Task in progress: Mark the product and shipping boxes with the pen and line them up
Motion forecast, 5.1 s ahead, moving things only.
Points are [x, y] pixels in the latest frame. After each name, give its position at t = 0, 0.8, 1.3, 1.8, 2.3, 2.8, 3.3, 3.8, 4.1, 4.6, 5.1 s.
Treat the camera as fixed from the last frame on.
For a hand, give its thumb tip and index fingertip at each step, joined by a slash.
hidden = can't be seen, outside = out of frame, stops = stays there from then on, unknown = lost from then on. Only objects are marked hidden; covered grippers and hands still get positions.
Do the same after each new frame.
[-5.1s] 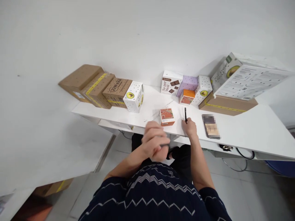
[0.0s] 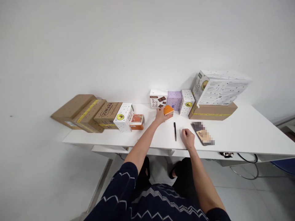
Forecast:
black pen: [175, 131] [176, 130] [180, 127] [185, 125] [184, 125] [187, 127] [195, 134] [174, 126] [173, 126] [171, 128] [188, 123]
small orange box: [168, 111] [162, 135] [161, 135] [161, 132] [161, 130] [160, 134] [165, 134] [163, 133] [163, 133] [162, 132] [164, 133]
left hand: [171, 117]/[165, 108] [157, 130]/[156, 128] [156, 130]/[156, 128] [158, 129]/[154, 123] [163, 135]/[153, 121] [162, 141]/[153, 128] [165, 142]/[164, 135] stops
right hand: [183, 130]/[182, 133] [174, 132]/[178, 131] [181, 131]/[181, 131] [184, 130]/[185, 130] [184, 130]/[184, 130] [186, 129]/[187, 129] [192, 129]/[191, 133] [166, 127]/[166, 128] [166, 128]/[166, 130] [165, 129]/[165, 131] [180, 123]/[178, 126]

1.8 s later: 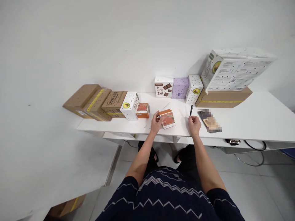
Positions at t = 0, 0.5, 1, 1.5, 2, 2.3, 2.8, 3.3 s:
black pen: [191, 112] [190, 112] [193, 114] [201, 120] [180, 113] [179, 113] [177, 115] [195, 109]
left hand: [164, 116]/[160, 110] [168, 122]/[158, 108] [168, 128]/[159, 115] [171, 128]/[169, 122] stops
right hand: [190, 117]/[190, 117] [190, 117]/[190, 118] [192, 116]/[193, 116] [199, 116]/[197, 119] [172, 114]/[172, 115] [172, 114]/[171, 117] [171, 115]/[170, 118] [187, 109]/[184, 112]

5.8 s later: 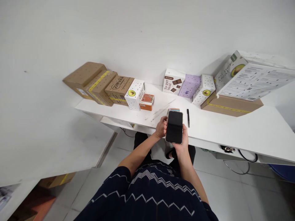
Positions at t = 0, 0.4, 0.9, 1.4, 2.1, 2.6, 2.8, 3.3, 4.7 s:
smartphone: [175, 127] [174, 127] [175, 126] [178, 125] [211, 126] [214, 129] stops
small orange box: [173, 110] [173, 110] [171, 112] [169, 114] [174, 117] [174, 113] [173, 105] [154, 84] [152, 87]
white Super Meal chocolate box: [174, 82] [174, 82] [174, 82] [174, 82] [174, 82] [174, 82] [174, 82] [174, 82] [171, 110]
right hand: [181, 124]/[173, 122] [181, 124]/[170, 121] [182, 122]/[172, 119] [184, 121]/[173, 117] [205, 126]/[212, 123] [201, 123]/[197, 123] [203, 124]/[198, 125] [199, 123]/[196, 124] [199, 124]/[196, 126]

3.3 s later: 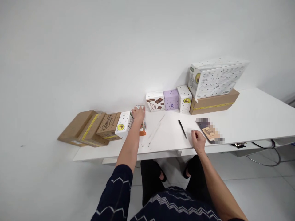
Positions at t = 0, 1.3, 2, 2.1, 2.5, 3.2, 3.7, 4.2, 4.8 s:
white Super Meal chocolate box: [156, 101] [163, 128] [166, 138] [166, 139] [163, 134] [166, 133] [166, 133] [168, 133] [165, 132]
left hand: [145, 111]/[140, 107] [163, 141]/[162, 132] [151, 138]/[159, 136] unknown
right hand: [193, 131]/[192, 133] [193, 132]/[192, 135] [178, 143]/[177, 137] [175, 145]/[174, 138] [175, 143]/[175, 132] [179, 143]/[177, 133] [180, 142]/[176, 135] [180, 142]/[177, 133] [183, 133]/[185, 130]

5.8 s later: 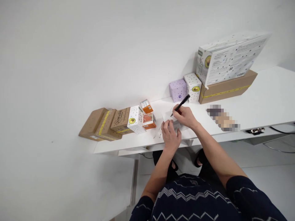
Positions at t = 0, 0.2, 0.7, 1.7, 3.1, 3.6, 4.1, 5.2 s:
black pen: [180, 105] [179, 105] [178, 106] [193, 120] stops
smartphone: [223, 118] [223, 118] [223, 118] [223, 118] [176, 132] [178, 131] [194, 126] [220, 117]
white Super Meal chocolate box: [173, 120] [173, 120] [173, 120] [178, 120] hidden hidden [174, 119] [156, 99]
right hand: [174, 113]/[173, 114] [174, 113]/[173, 114] [173, 113]/[173, 115] [205, 118]/[212, 113] [181, 124]/[166, 125] [182, 124]/[168, 123] [202, 120]/[188, 117] [198, 118]/[196, 118]

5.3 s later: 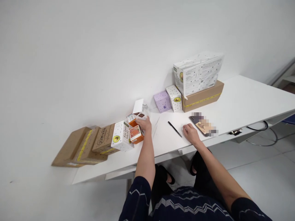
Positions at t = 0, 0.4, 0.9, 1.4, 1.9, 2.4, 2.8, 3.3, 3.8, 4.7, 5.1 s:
black pen: [175, 129] [175, 129] [175, 129] [171, 129] [185, 123] [189, 126] [175, 135] [179, 134] [178, 132] [181, 136] [181, 136]
purple patterned box: [163, 101] [163, 101] [163, 101] [157, 116] [162, 136] [163, 136] [163, 136] [163, 134] [166, 134] [169, 139] [169, 139]
left hand: [147, 116]/[136, 116] [156, 105]/[150, 97] [162, 104]/[156, 97] [159, 121]/[148, 114] [162, 150]/[161, 143] [149, 141]/[153, 138] [159, 142]/[157, 134] [155, 145]/[154, 137] [156, 140]/[154, 132] [161, 149]/[160, 142] [162, 150]/[159, 143]
right hand: [184, 128]/[182, 128] [184, 128]/[182, 129] [183, 127]/[181, 127] [176, 132]/[177, 131] [186, 126]/[186, 125] [186, 128]/[187, 128] [174, 136]/[171, 135] [177, 136]/[173, 132] [177, 132]/[173, 133] [180, 136]/[176, 136] [179, 136]/[178, 135]

